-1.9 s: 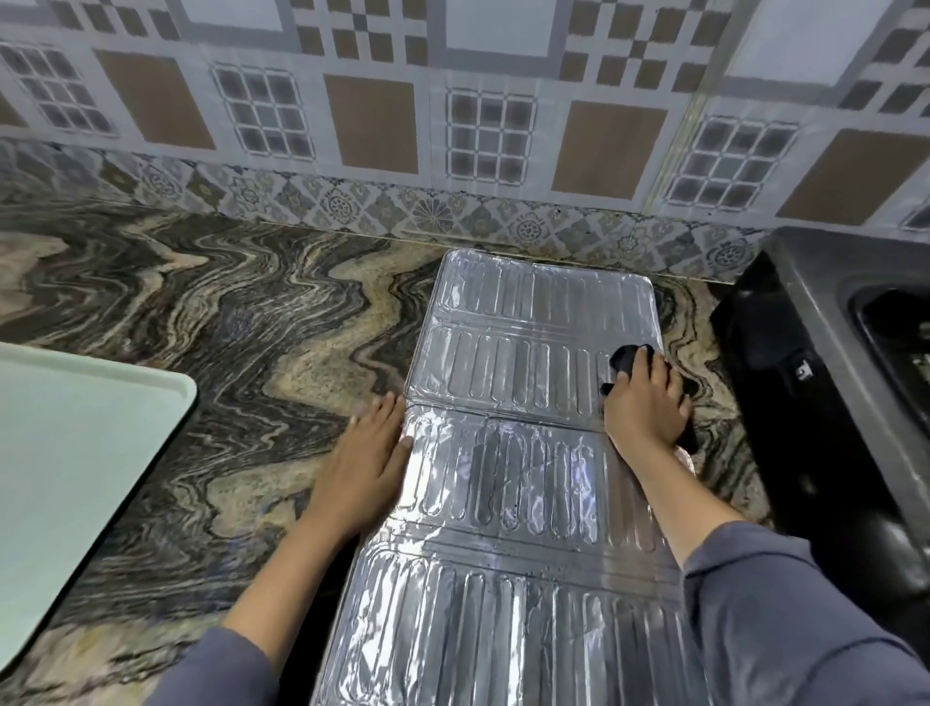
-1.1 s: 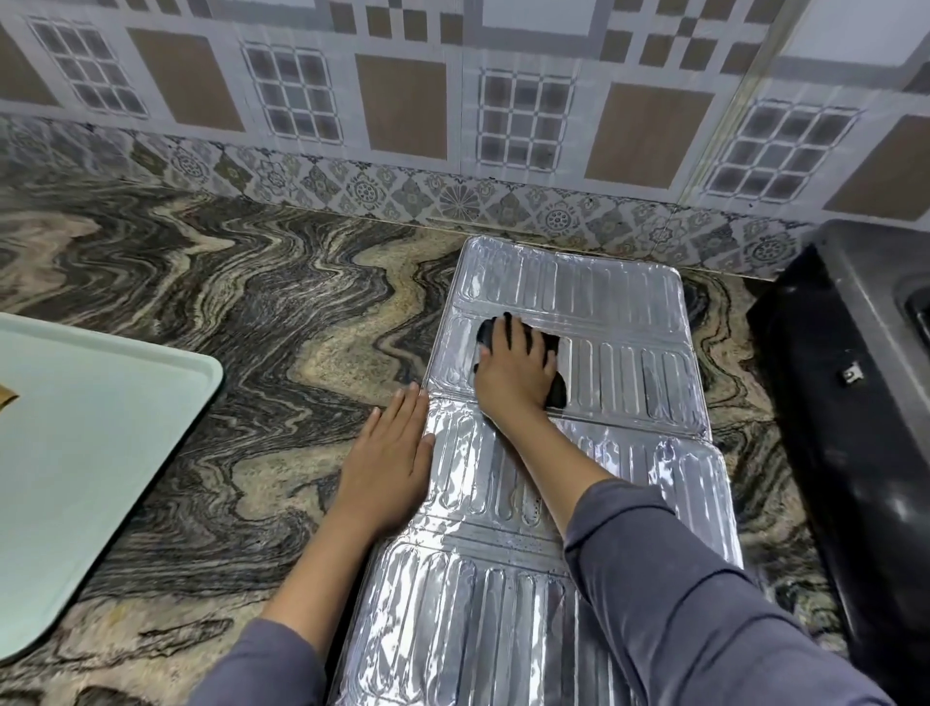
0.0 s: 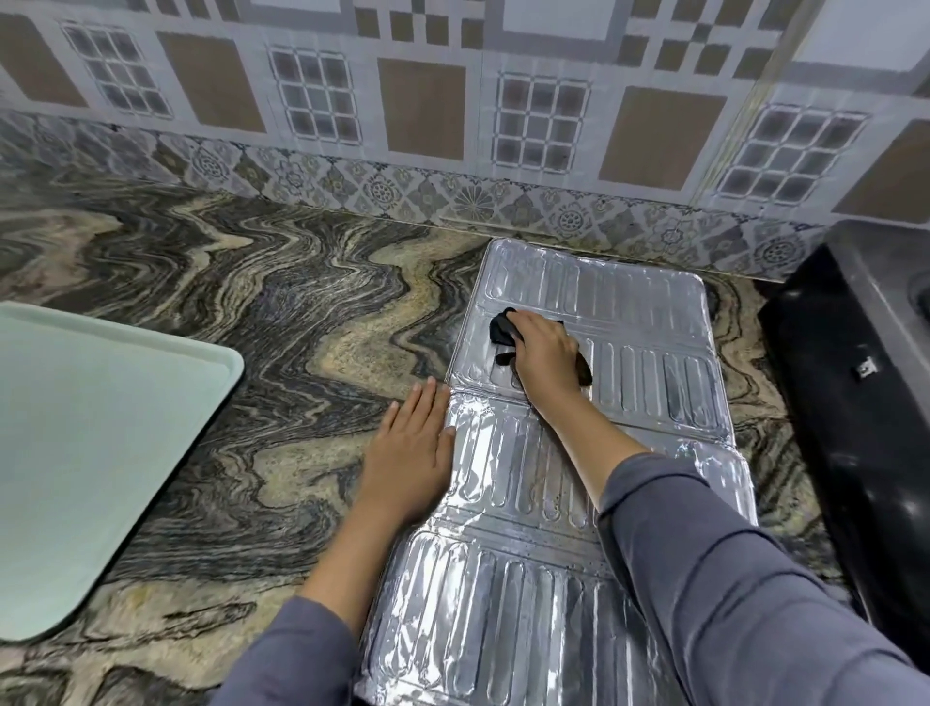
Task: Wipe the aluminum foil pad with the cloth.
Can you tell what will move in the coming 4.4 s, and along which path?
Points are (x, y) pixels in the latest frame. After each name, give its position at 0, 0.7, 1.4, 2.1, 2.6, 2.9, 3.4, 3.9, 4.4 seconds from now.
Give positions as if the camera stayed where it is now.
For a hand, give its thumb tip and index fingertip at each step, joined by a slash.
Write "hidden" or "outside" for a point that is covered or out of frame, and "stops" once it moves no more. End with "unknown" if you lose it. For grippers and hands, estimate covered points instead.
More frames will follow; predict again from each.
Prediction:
black cloth: (529, 344) (664, 369) (699, 459) (658, 444) (628, 438) (585, 438) (454, 445) (587, 474) (684, 509)
left hand: (452, 420)/(442, 376) (456, 428)/(439, 385) (463, 518)/(439, 455) (461, 549)/(436, 480) (441, 572)/(421, 506) (439, 578)/(420, 507) (437, 572)/(419, 506) stops
right hand: (523, 337)/(509, 310) (688, 367)/(683, 332) (692, 456)/(714, 418) (622, 445)/(655, 412) (602, 443)/(630, 409) (558, 442)/(586, 407) (439, 460)/(439, 416) (584, 485)/(567, 443) (657, 518)/(679, 476)

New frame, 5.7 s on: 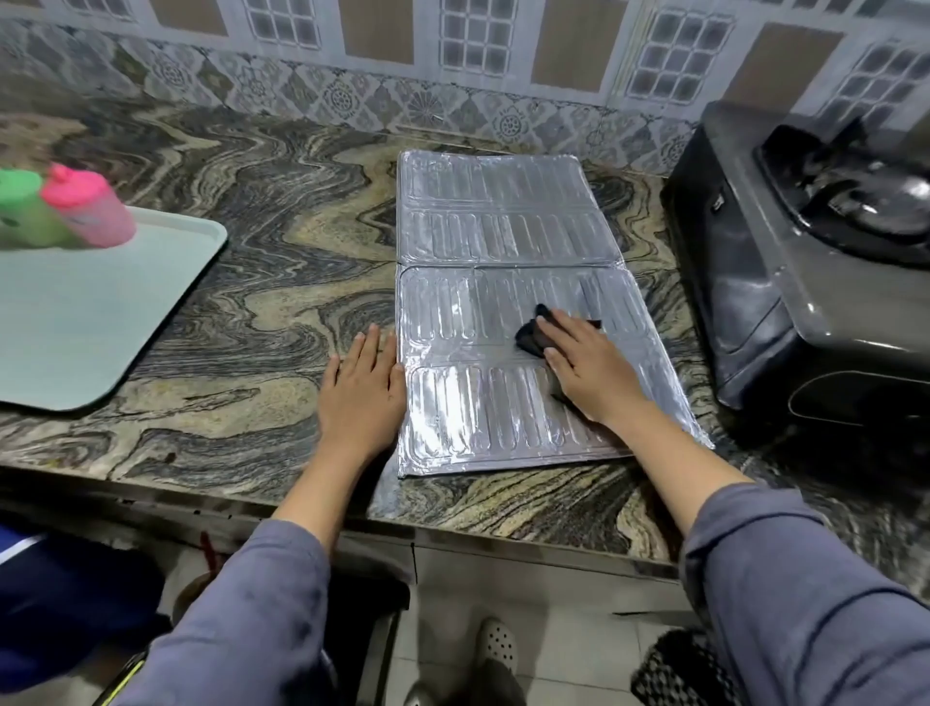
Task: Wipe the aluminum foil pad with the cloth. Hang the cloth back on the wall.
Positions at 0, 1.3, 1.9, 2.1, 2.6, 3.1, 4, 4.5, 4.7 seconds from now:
black cloth: (548, 339) (464, 417) (601, 397) (617, 389) (607, 363) (600, 336) (592, 306) (638, 256) (653, 216)
left hand: (397, 362)/(387, 323) (395, 363)/(390, 325) (397, 363)/(390, 325) (398, 364)/(389, 326) (401, 363)/(387, 325) (401, 357)/(392, 331) (567, 293)/(583, 261) (647, 138)/(687, 93) (672, 91)/(704, 53)
right hand: (543, 347)/(536, 318) (458, 438)/(456, 389) (596, 415)/(604, 371) (608, 408)/(625, 363) (610, 375)/(625, 337) (609, 329)/(605, 309) (649, 258)/(659, 242) (679, 215)/(689, 167) (704, 162)/(736, 84)

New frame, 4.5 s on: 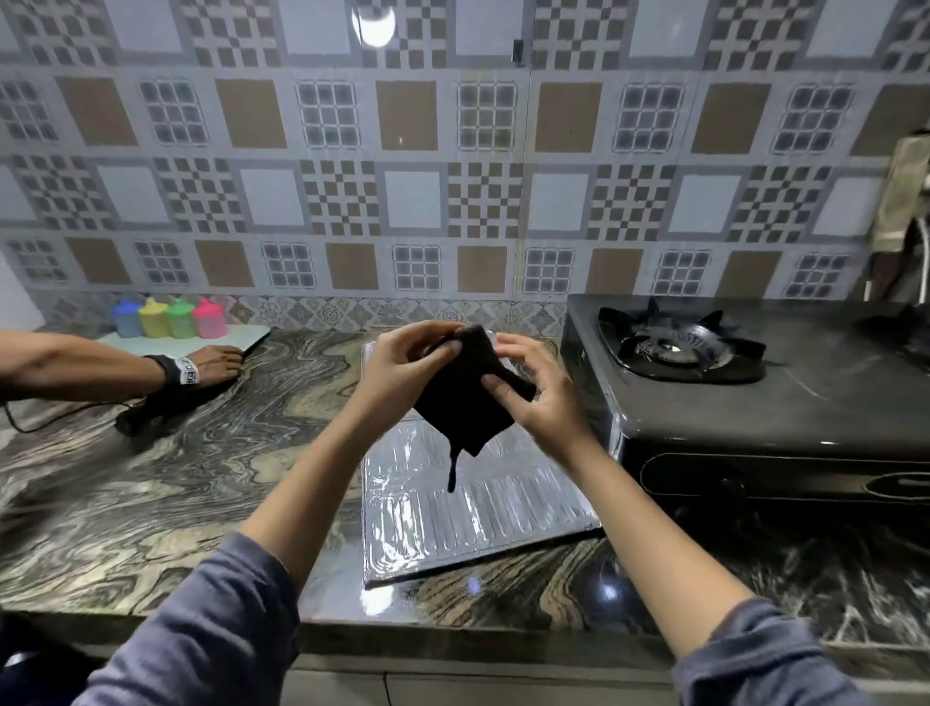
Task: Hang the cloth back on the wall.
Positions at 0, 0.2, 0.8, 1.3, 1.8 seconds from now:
black cloth: (468, 396) (473, 376) (511, 304) (490, 264) (495, 217)
left hand: (457, 345)/(467, 326) (466, 324)/(476, 309) (495, 243)/(505, 231) (460, 208)/(472, 200) (474, 208)/(474, 177)
right hand: (482, 375)/(485, 353) (491, 350)/(492, 320) (514, 284)/(517, 265) (507, 250)/(497, 231) (501, 183)/(492, 167)

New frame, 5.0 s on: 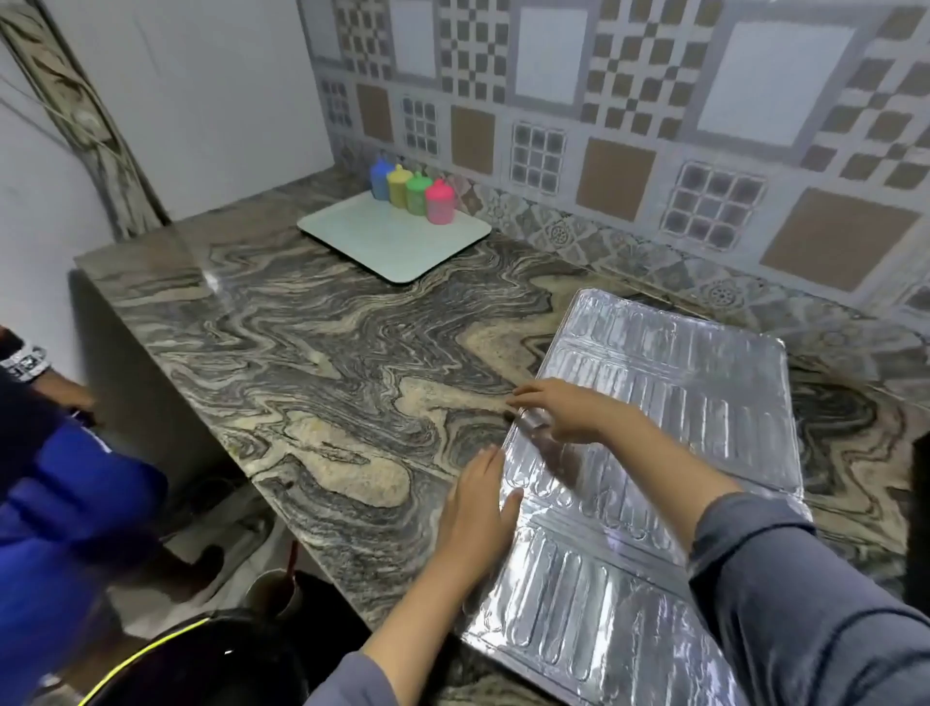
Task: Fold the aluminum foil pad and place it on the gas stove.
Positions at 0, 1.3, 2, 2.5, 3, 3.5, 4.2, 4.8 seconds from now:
folding aluminum foil pad: (647, 473) (552, 416) (550, 393) (589, 329) (666, 357) (702, 370) (765, 382) (721, 307)
left hand: (522, 483)/(503, 441) (419, 245)/(448, 230) (436, 238)/(442, 221) (458, 193)/(459, 182) (523, 192)/(518, 184) (545, 218)/(537, 197) (607, 202)/(551, 237) (471, 209)/(381, 151)
right hand: (537, 430)/(507, 396) (557, 216)/(538, 213) (565, 205)/(552, 207) (602, 171)/(586, 172) (662, 167)/(640, 173) (687, 176)/(664, 182) (758, 184)/(719, 171) (795, 142)/(746, 127)

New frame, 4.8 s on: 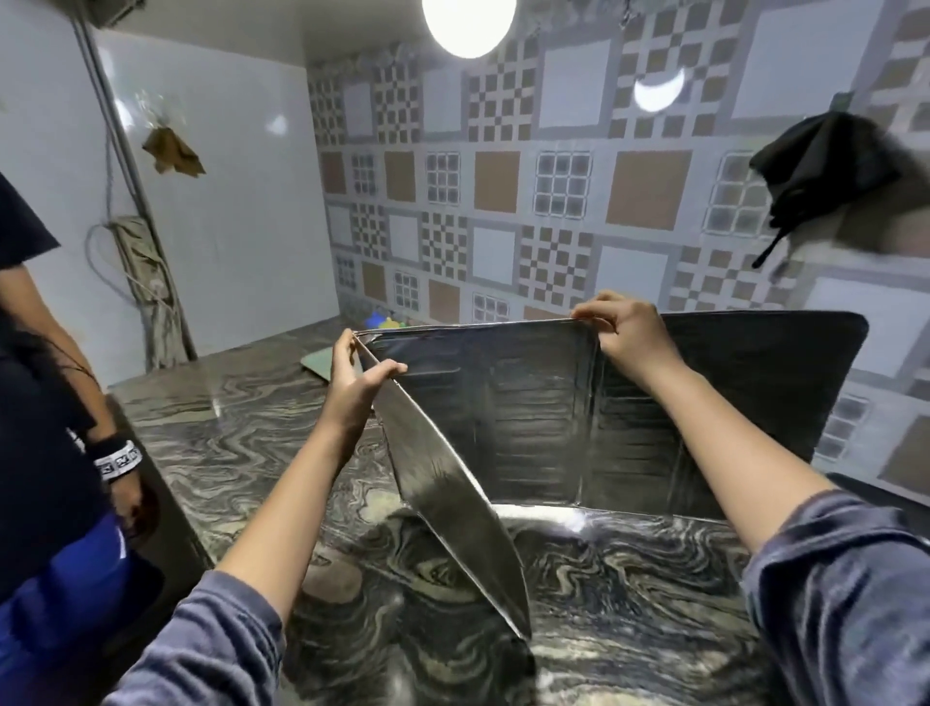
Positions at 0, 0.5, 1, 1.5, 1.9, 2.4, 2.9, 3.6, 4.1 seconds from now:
folding aluminum foil pad: (545, 422) (590, 391) (704, 396) (881, 424) outside outside outside outside outside
left hand: (402, 364)/(357, 327) (473, 341)/(478, 318) (595, 342)/(598, 324) (749, 363)/(744, 326) (885, 370)/(856, 334) (877, 353)/(869, 336) (927, 365)/(881, 345) unknown
right hand: (596, 328)/(571, 319) (664, 312)/(646, 306) (818, 325)/(802, 319) outside outside outside outside outside outside

